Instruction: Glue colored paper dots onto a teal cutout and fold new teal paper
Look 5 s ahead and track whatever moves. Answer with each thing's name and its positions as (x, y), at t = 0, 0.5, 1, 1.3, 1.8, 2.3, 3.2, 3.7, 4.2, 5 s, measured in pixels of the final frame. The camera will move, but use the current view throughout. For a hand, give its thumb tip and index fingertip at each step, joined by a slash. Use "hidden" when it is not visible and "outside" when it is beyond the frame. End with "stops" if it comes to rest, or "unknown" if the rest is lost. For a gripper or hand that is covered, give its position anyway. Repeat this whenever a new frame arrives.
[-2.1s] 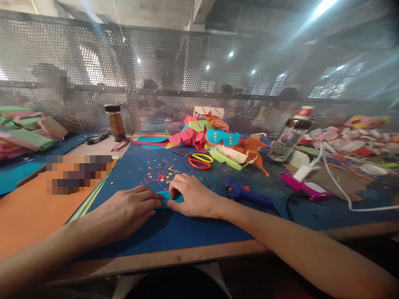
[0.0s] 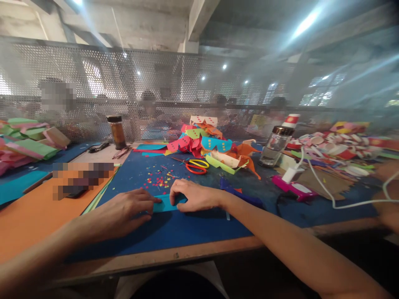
folded teal paper: (165, 203) (164, 203) (163, 203) (163, 202) (164, 203) (162, 203) (160, 208) (158, 208) (158, 203) (153, 182)
left hand: (150, 214)/(153, 219) (150, 214)/(159, 215) (150, 214)/(159, 211) (151, 215)/(161, 214) (152, 211)/(157, 214) (153, 198)/(160, 194) (153, 199)/(156, 202) (153, 199)/(153, 203) (156, 198)/(151, 202) (152, 179)/(149, 184)
right hand: (180, 207)/(174, 206) (184, 206)/(176, 206) (171, 204)/(172, 201) (174, 205)/(172, 201) (174, 190)/(174, 193) (173, 193)/(174, 194) (170, 194)/(172, 196) (166, 193)/(168, 193) (171, 180)/(171, 183) (162, 180)/(164, 181)

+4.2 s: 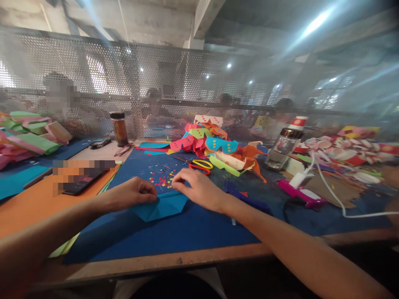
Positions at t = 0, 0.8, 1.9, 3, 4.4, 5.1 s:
folded teal paper: (161, 205) (157, 183) (154, 185) (147, 179) stops
red and yellow scissors: (195, 164) (195, 164) (194, 165) (206, 176) (183, 197) (183, 197)
left hand: (159, 199)/(154, 204) (156, 180)/(153, 184) (156, 184)/(150, 190) (149, 174)/(143, 180) stops
right hand: (175, 181)/(175, 184) (166, 181)/(168, 182) (194, 160)/(194, 162) (203, 190)/(203, 188) (184, 210)/(190, 215) (182, 210)/(191, 215)

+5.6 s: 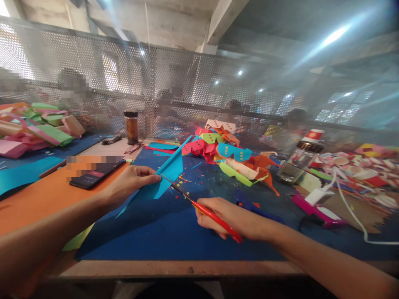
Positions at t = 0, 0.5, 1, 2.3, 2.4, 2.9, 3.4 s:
folded teal paper: (160, 182) (160, 183) (160, 183) (162, 180) (162, 181) (156, 168) (162, 174)
red and yellow scissors: (197, 204) (196, 205) (196, 205) (195, 206) (196, 206) (215, 193) (209, 171)
left hand: (164, 177)/(157, 183) (165, 177)/(157, 184) (164, 177)/(157, 184) (165, 177)/(155, 183) (165, 176)/(156, 183) (157, 169)/(151, 173) (163, 177)/(154, 180)
right hand: (201, 218)/(208, 225) (200, 218)/(212, 225) (201, 218)/(213, 225) (200, 217)/(209, 223) (199, 218)/(209, 223) (213, 206)/(222, 207) (210, 173)/(214, 170)

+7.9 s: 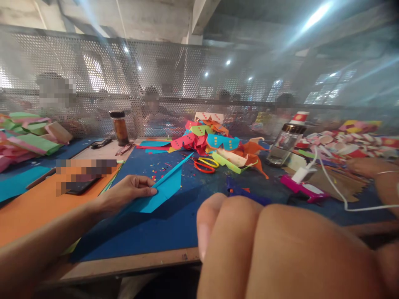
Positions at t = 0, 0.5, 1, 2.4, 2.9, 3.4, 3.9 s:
folded teal paper: (160, 192) (159, 193) (159, 194) (158, 199) (159, 208) (158, 211) (162, 209)

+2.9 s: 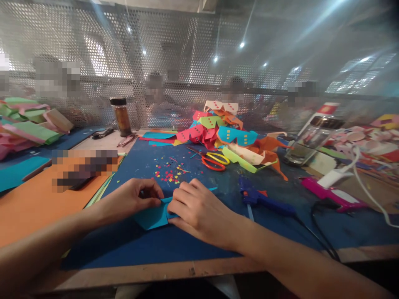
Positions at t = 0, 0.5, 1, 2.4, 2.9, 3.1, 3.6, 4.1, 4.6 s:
left hand: (162, 201)/(162, 202) (155, 201)/(162, 207) (162, 208)/(165, 212) stops
right hand: (170, 220)/(173, 212) (168, 216)/(173, 216) (172, 208)/(174, 214) (175, 212)/(177, 214) (176, 212)/(178, 215) (175, 212)/(177, 216) (176, 212)/(178, 217) stops

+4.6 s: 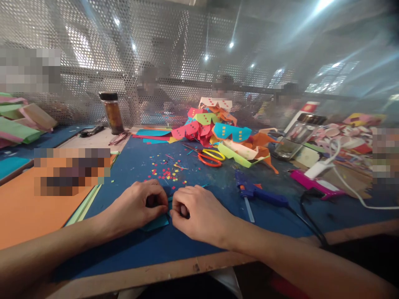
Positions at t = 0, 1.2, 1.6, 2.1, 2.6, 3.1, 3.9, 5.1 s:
right hand: (176, 212)/(180, 216) (178, 216)/(173, 217) (183, 222)/(175, 224) (181, 218)/(168, 218) (184, 216)/(173, 222) (187, 216)/(175, 222) (185, 216)/(172, 221) (184, 216)/(168, 217)

